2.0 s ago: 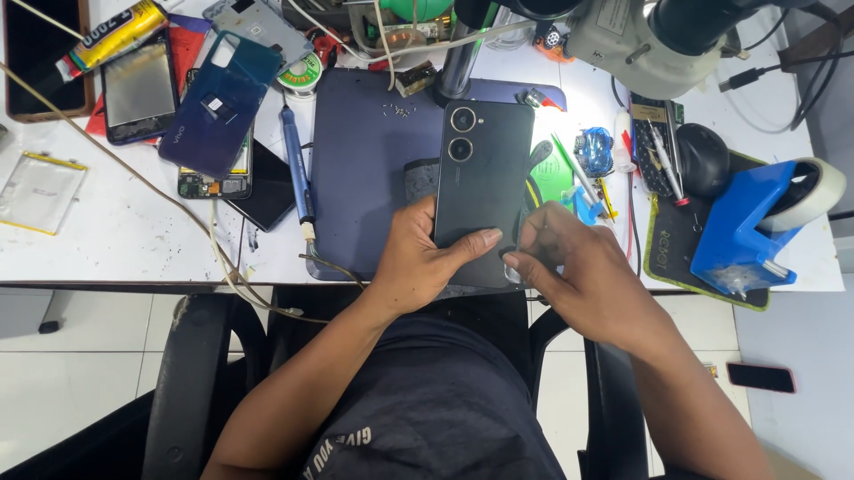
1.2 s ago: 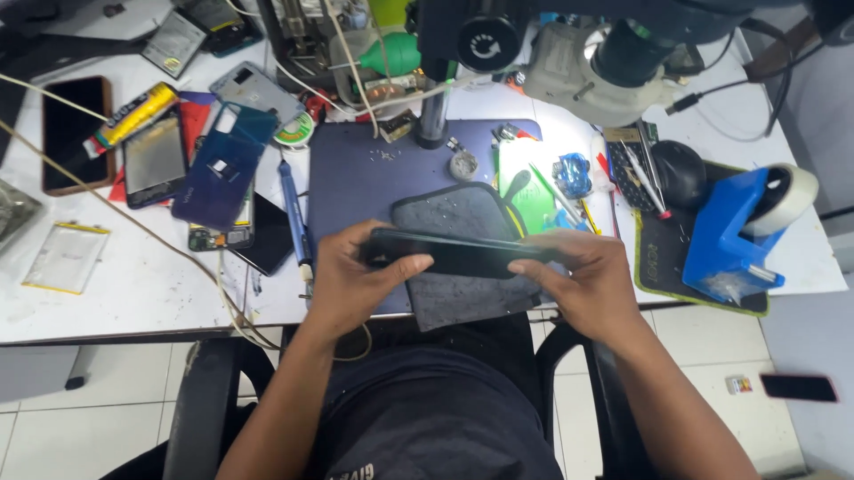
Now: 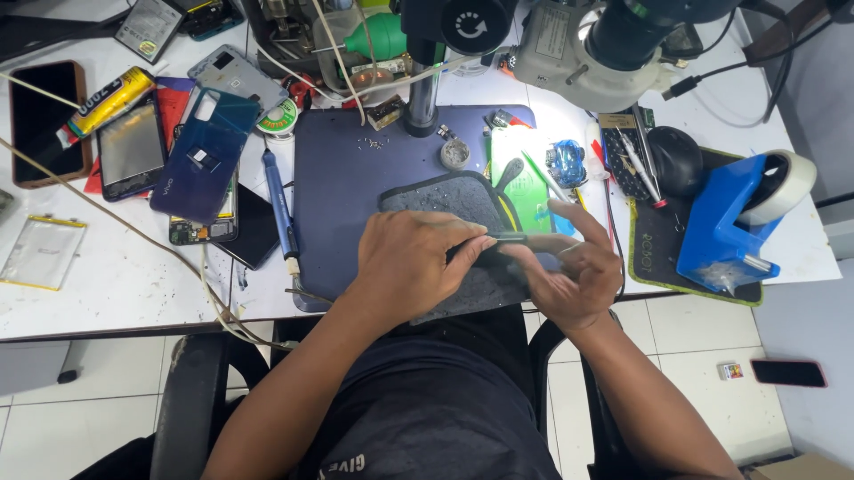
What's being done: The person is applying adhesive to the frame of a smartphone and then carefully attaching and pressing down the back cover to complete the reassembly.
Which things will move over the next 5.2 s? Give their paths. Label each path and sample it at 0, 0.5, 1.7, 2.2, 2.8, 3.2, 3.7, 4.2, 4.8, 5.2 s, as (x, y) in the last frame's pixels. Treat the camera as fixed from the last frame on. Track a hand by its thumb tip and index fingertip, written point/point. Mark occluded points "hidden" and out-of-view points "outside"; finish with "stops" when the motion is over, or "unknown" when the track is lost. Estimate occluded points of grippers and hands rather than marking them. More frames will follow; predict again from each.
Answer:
dark Vivo smartphone: (470, 244) (468, 245) (455, 249) (464, 234) (447, 244) (442, 261) (448, 261) (451, 259) (433, 237) (459, 253)
clear tape strip: hidden hidden hidden (758, 258) (758, 270) (710, 285) (496, 256) (483, 246) (476, 247) (471, 248)
left hand: (484, 241)/(487, 234) (484, 242)/(488, 238) (470, 260)/(453, 258) (467, 247)/(451, 226) (447, 222)/(460, 205) (441, 237)/(455, 223) (449, 242)/(456, 222) (451, 242)/(453, 220) (423, 229)/(426, 200) (445, 251)/(432, 229)
right hand: (512, 245)/(567, 257) (514, 238)/(497, 239) (796, 257)/(780, 267) (774, 249)/(774, 258) (752, 275)/(771, 278) (726, 284)/(724, 285) (499, 258)/(512, 251) (483, 248)/(504, 238) (458, 289)/(487, 237) (499, 253)/(493, 242)

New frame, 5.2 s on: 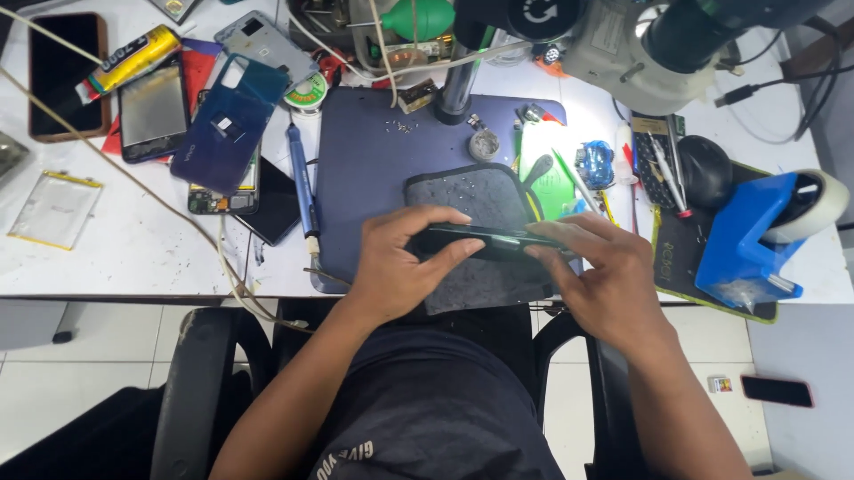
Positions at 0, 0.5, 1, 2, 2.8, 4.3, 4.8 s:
dark Vivo smartphone: (491, 243) (495, 236) (492, 236) (502, 252) (510, 270) (512, 261) (503, 251)
left hand: (477, 239)/(467, 215) (483, 215)/(477, 210) (486, 221)/(477, 215) (499, 256)/(496, 231) (508, 271)/(515, 256) (511, 258)/(512, 247) (496, 258)/(461, 260)
right hand: (531, 246)/(526, 234) (522, 241)/(522, 247) (518, 237)/(495, 224) (504, 260)/(509, 219) (534, 278)/(520, 266) (558, 284)/(562, 242) (821, 293)/(804, 295)

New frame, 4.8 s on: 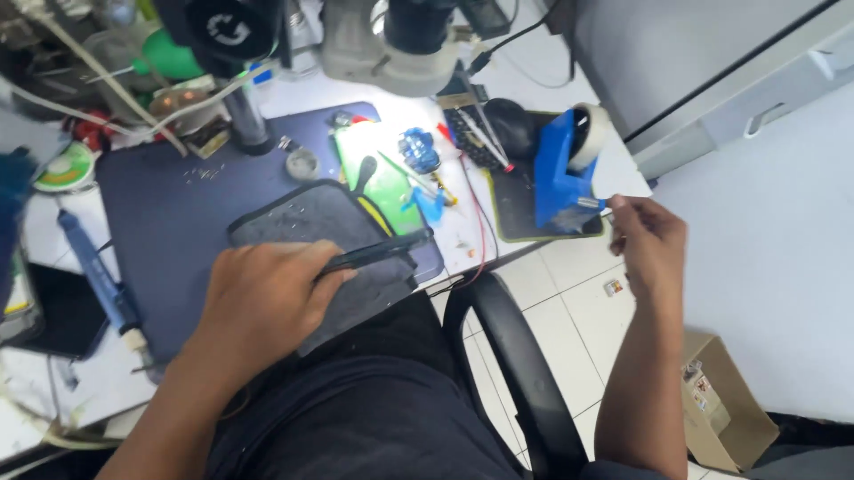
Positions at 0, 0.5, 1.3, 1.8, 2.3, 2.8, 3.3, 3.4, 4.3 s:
dark Vivo smartphone: (350, 263) (301, 228) (299, 231) (301, 225) (296, 237) (305, 226) (309, 234) stops
clear tape strip: hidden (587, 194) (588, 212) (596, 211) (601, 223) (607, 211) (609, 227) (592, 227) (354, 238)
left hand: (345, 273)/(310, 288) (330, 254)/(323, 245) (331, 254)/(323, 240) (327, 253)/(325, 227) (317, 263)/(317, 238) (336, 256)/(328, 235) (342, 256)/(331, 239) (342, 260)/(333, 237) (340, 258)/(328, 246)
right hand: (616, 200)/(608, 205) (591, 188)/(590, 192) (588, 214)/(587, 223) (595, 212)/(613, 214) (609, 221)/(611, 227) (611, 212)/(612, 215) (601, 246)/(631, 211) (609, 237)/(612, 244) (361, 232)/(358, 198)

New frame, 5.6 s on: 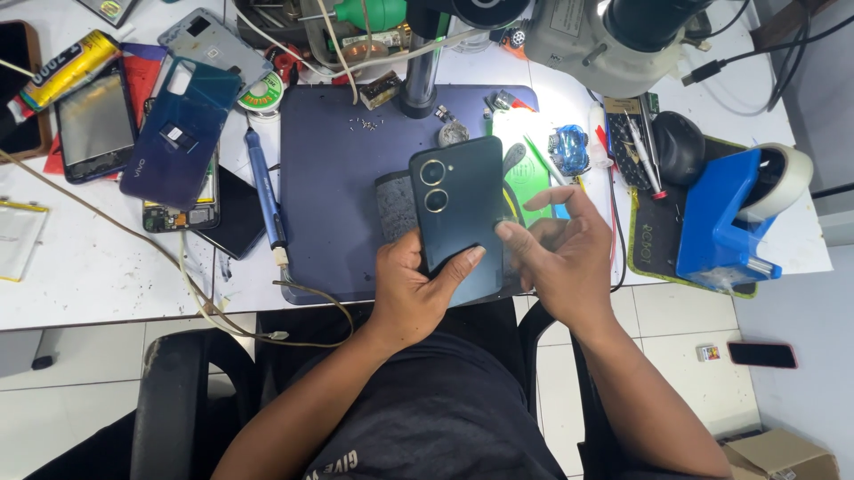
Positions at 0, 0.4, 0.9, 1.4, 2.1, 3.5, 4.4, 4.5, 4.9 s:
dark Vivo smartphone: (458, 219) (442, 214) (471, 238) (468, 232) (462, 235) (475, 251) (500, 213) (494, 213) (488, 217)
clear tape strip: (500, 227) (493, 228) (484, 230) (486, 219) (478, 226) hidden hidden hidden hidden
clear tape strip: hidden hidden hidden hidden hidden hidden (751, 244) (758, 247) (763, 271)
left hand: (481, 250)/(465, 242) (469, 228)/(456, 212) (462, 233)/(465, 215) (461, 219)/(462, 210) (460, 228)/(457, 217) (466, 249)/(462, 214) (506, 257)/(504, 245) (500, 262)/(496, 249) (499, 261)/(492, 245)
right hand: (499, 227)/(525, 207) (480, 256)/(495, 242) (516, 238)/(518, 224) (499, 238)/(480, 232) (482, 221)/(486, 207) (493, 216)/(493, 196) (750, 249)/(743, 251) (766, 244)/(758, 249) (768, 276)/(763, 283)

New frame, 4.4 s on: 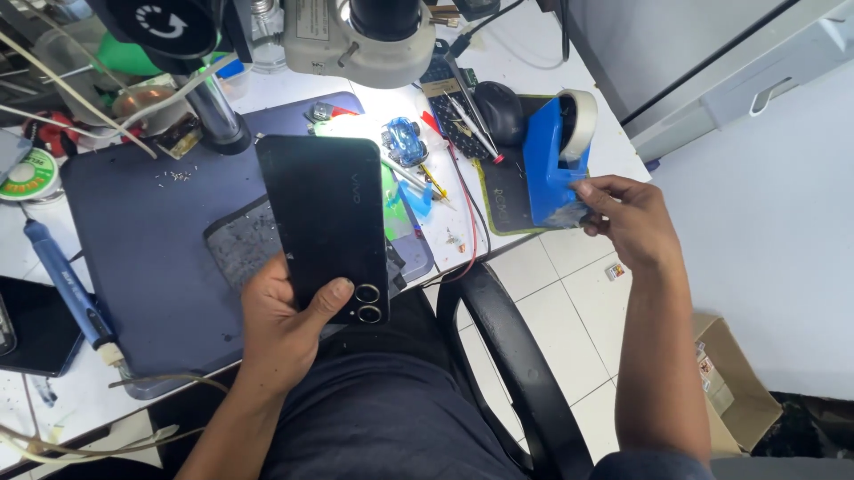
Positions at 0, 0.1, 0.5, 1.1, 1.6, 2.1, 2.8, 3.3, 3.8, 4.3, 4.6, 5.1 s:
dark Vivo smartphone: (327, 228) (322, 230) (315, 236) (281, 239) (256, 251) (261, 252) (251, 256) (259, 262) (304, 269) (310, 265) (309, 254) (307, 256)
clear tape strip: (576, 180) (581, 182) (588, 201) (600, 217) (363, 298) (353, 289) (350, 286) (352, 259) (346, 250) (348, 245) (353, 231) (345, 234)
left hand: (347, 270)/(344, 258) (345, 276)/(339, 264) (339, 277)/(331, 262) (316, 280)/(310, 241) (301, 274)/(278, 258) (311, 271)/(282, 265) (296, 268)/(267, 258) (292, 285)/(276, 279) (314, 267)/(308, 249) (315, 264)/(312, 249) (309, 242)/(309, 233) (306, 244)/(309, 237)
right hand: (576, 185)/(575, 188) (585, 177)/(583, 183) (593, 205)/(591, 211) (608, 212)/(609, 214) (362, 290)/(365, 277) (351, 275)/(367, 275) (348, 281)/(363, 260) (342, 270)/(350, 254) (354, 257)/(353, 236) (344, 248)/(365, 226) (372, 243)/(362, 246) (357, 239)/(342, 242)

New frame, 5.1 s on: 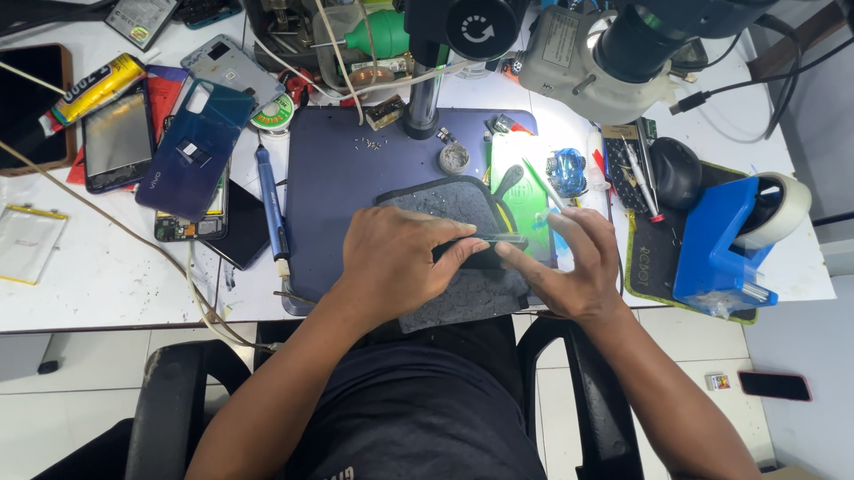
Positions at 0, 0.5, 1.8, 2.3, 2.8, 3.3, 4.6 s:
dark Vivo smartphone: (464, 247) (460, 252) (472, 256) (484, 251) (483, 250) (442, 252) (463, 259)
left hand: (474, 236)/(474, 231) (476, 247)/(478, 240) (480, 260)/(481, 243) (477, 247)/(476, 236) (481, 246)/(479, 233) (402, 263)/(404, 235) (498, 261)/(504, 248)
right hand: (510, 247)/(498, 245) (507, 257)/(494, 243) (519, 263)/(515, 248) (529, 265)/(529, 238) (519, 243)/(524, 237) (504, 271)/(511, 243) (483, 253)/(515, 267)

